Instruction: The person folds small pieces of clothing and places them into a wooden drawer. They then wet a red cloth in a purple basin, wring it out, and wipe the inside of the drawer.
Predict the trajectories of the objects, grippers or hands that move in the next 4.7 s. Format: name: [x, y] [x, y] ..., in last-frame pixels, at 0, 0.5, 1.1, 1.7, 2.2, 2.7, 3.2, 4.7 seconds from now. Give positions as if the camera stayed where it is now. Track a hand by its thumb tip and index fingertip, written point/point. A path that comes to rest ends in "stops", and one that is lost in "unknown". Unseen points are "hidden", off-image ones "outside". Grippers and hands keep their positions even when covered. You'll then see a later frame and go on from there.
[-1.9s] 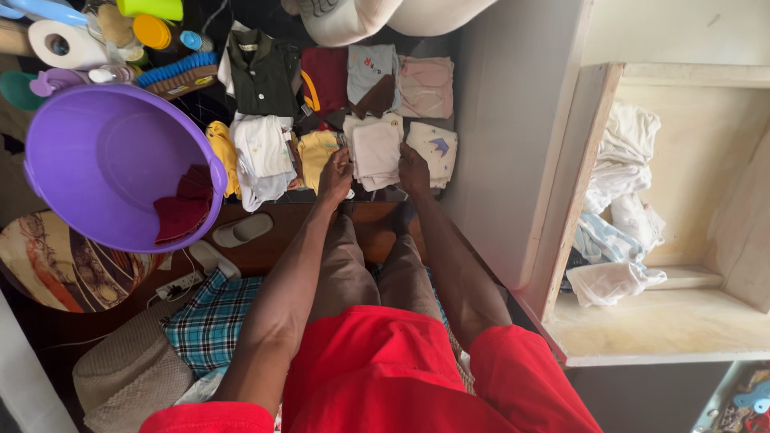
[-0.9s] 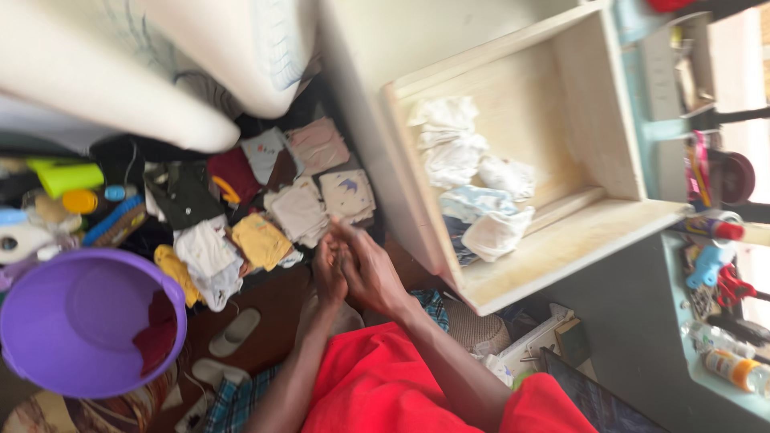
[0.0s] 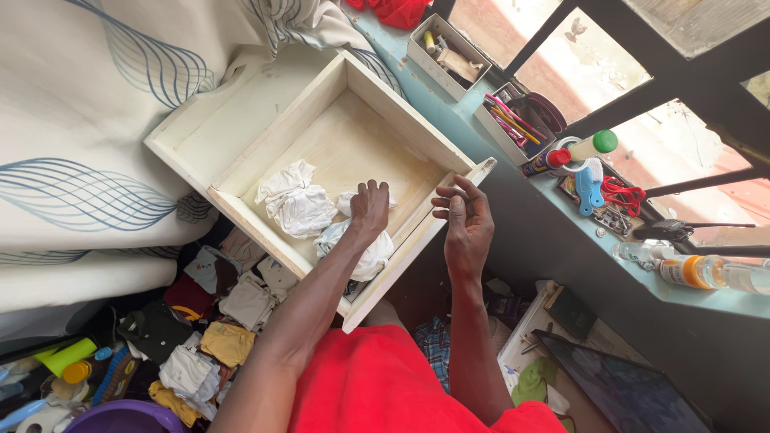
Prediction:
small white garment: [354, 202] [331, 190] [248, 302] [203, 375] [219, 385] [232, 350] [219, 341] [225, 351]
light blue patterned garment: [331, 238] [331, 238] [331, 238] [331, 238] [331, 238] [331, 238] [331, 238] [351, 242]
left hand: [381, 210]/[381, 193] [309, 216]/[294, 180] [196, 318]/[220, 297] [185, 398]/[177, 392] [176, 402]/[191, 393] [195, 362]/[204, 358] [192, 360]/[204, 351] [330, 253]/[318, 243]
right hand: [458, 198]/[457, 179] [361, 201]/[344, 192] [235, 297]/[236, 293] [176, 376]/[199, 366] [196, 369]/[197, 379] [217, 338]/[220, 336] [217, 346]/[211, 343] [389, 238]/[384, 218]

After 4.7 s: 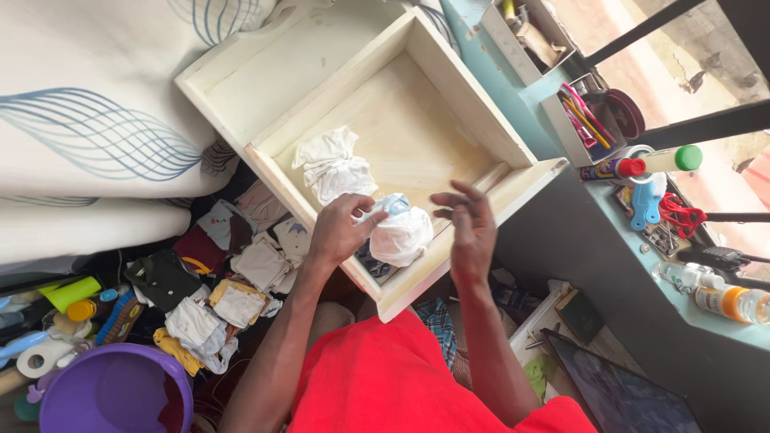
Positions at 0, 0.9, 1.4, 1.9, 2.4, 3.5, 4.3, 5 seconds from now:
white folded garment: [401, 237] [358, 189] [313, 217] [254, 276] [265, 212] [262, 199] stops
light blue patterned garment: [387, 207] [391, 208] [391, 208] [391, 208] [391, 208] [391, 208] [388, 199] [360, 207]
left hand: [385, 216]/[371, 205] [346, 206]/[355, 190] [264, 266]/[287, 254] [205, 303]/[219, 298] [239, 222]/[229, 215] [240, 228]/[234, 215] [392, 213]/[377, 184] [322, 208]/[324, 198]
right hand: [457, 207]/[453, 185] [458, 191]/[440, 181] [292, 228]/[281, 220] [233, 268]/[231, 256] [268, 200]/[268, 190] [261, 235]/[254, 220] [479, 223]/[492, 190] [368, 204]/[356, 203]

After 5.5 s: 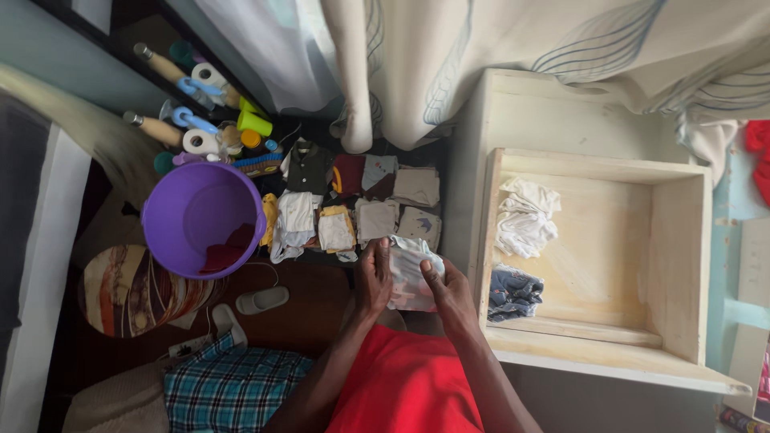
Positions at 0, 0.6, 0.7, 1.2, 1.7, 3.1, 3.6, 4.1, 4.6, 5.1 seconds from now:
light blue patterned garment: [410, 272] [358, 272] [357, 274] [376, 231] [378, 219] stops
navy patterned garment: [514, 293] [514, 293] [514, 293] [514, 293] [514, 293] [525, 305] [553, 305] [523, 264] [416, 254] [366, 270]
left hand: [384, 242]/[393, 251] [341, 267]/[348, 268] [342, 270]/[347, 272] [363, 233]/[360, 236] [369, 216]/[363, 209] [522, 294]/[528, 273] [561, 304]/[561, 284] [537, 258]/[524, 248] [412, 252]/[413, 243] [362, 270]/[355, 265]
right hand: [429, 261]/[418, 260] [362, 253]/[357, 259] [361, 258]/[358, 265] [388, 229]/[390, 227] [400, 225]/[398, 222] [701, 372]/[712, 364] [690, 345]/[694, 333] [535, 270]/[535, 256] [443, 251]/[443, 245] [380, 263]/[384, 254]

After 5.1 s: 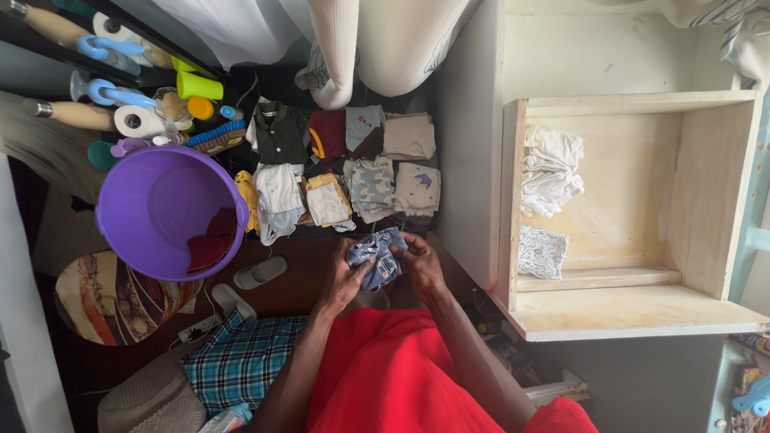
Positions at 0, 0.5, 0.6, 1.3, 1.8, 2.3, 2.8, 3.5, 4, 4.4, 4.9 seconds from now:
navy patterned garment: [378, 256] [409, 204] [413, 201] [420, 190] [406, 184] stops
white speckled garment: [541, 253] [541, 253] [541, 253] [541, 253] [541, 253] [541, 253] [538, 256] [593, 265] [442, 290] [340, 250] [270, 209]
left hand: [375, 259]/[365, 253] [404, 198]/[400, 194] [410, 192]/[404, 187] [410, 186]/[409, 179] [433, 198]/[438, 198] [553, 246]/[562, 268] [551, 255]/[563, 271] [582, 258]/[585, 234] [435, 286]/[438, 270] [332, 249]/[328, 241] [261, 212]/[257, 205]
right hand: [393, 247]/[394, 234] [419, 210]/[426, 205] [424, 205]/[431, 200] [431, 199]/[435, 192] [438, 228]/[440, 210] [614, 277]/[623, 261] [558, 268]/[560, 239] [604, 322]/[649, 293] [461, 271]/[466, 265] [358, 255]/[352, 246] [289, 210]/[287, 206]

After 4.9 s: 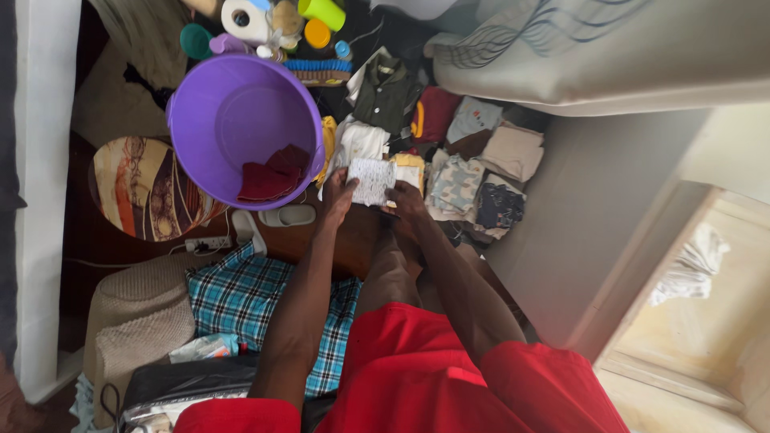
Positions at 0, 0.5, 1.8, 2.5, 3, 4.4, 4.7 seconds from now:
white speckled garment: [371, 182] [369, 166] [352, 156] stops
crumpled white garment: [682, 281] [682, 281] [682, 281] [637, 333] [629, 341] stops
cream folded garment: [704, 247] [704, 247] [704, 247] [704, 247] [683, 266] [535, 310] [440, 273]
left hand: [359, 178]/[355, 168] [344, 165]/[349, 154] [712, 392]/[753, 392] [718, 388]/[737, 369] [696, 310]/[728, 298] [531, 338]/[537, 315] [417, 281]/[427, 269]
right hand: [388, 191]/[385, 184] [389, 174]/[388, 165] [734, 381]/[767, 367] [691, 422]/[698, 408] outside/[755, 415] [606, 352]/[596, 326] [465, 295]/[459, 272]

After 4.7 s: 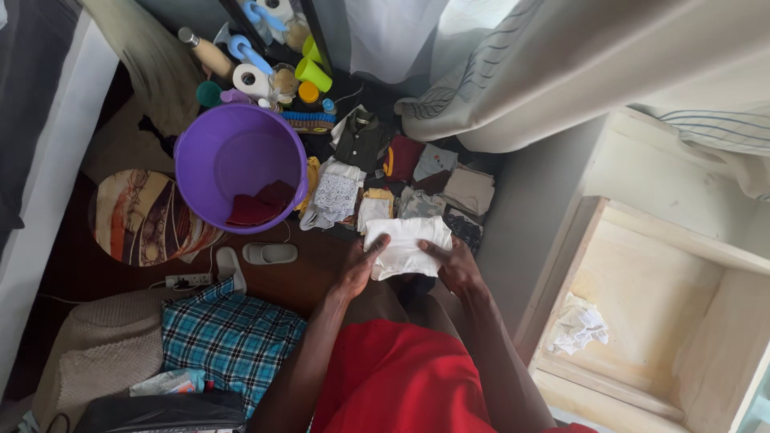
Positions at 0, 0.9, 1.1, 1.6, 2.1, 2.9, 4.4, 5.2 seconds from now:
crumpled white garment: [579, 326] [579, 326] [579, 326] [579, 326] [579, 326] [579, 326] [610, 302] [525, 297]
cream folded garment: [407, 245] [332, 181] stops
left hand: [386, 238]/[395, 236] [325, 200]/[326, 200] [326, 202]/[326, 201] [315, 190]/[318, 188] [316, 177]/[321, 173] [571, 311]/[570, 303] [655, 370]/[672, 295] [531, 324]/[517, 280]
right hand: [422, 243]/[419, 232] [348, 179]/[347, 166] [349, 177]/[351, 164] [355, 180]/[351, 173] [354, 177]/[351, 169] [624, 347]/[640, 327] [670, 360]/[661, 336] [580, 311]/[564, 298]

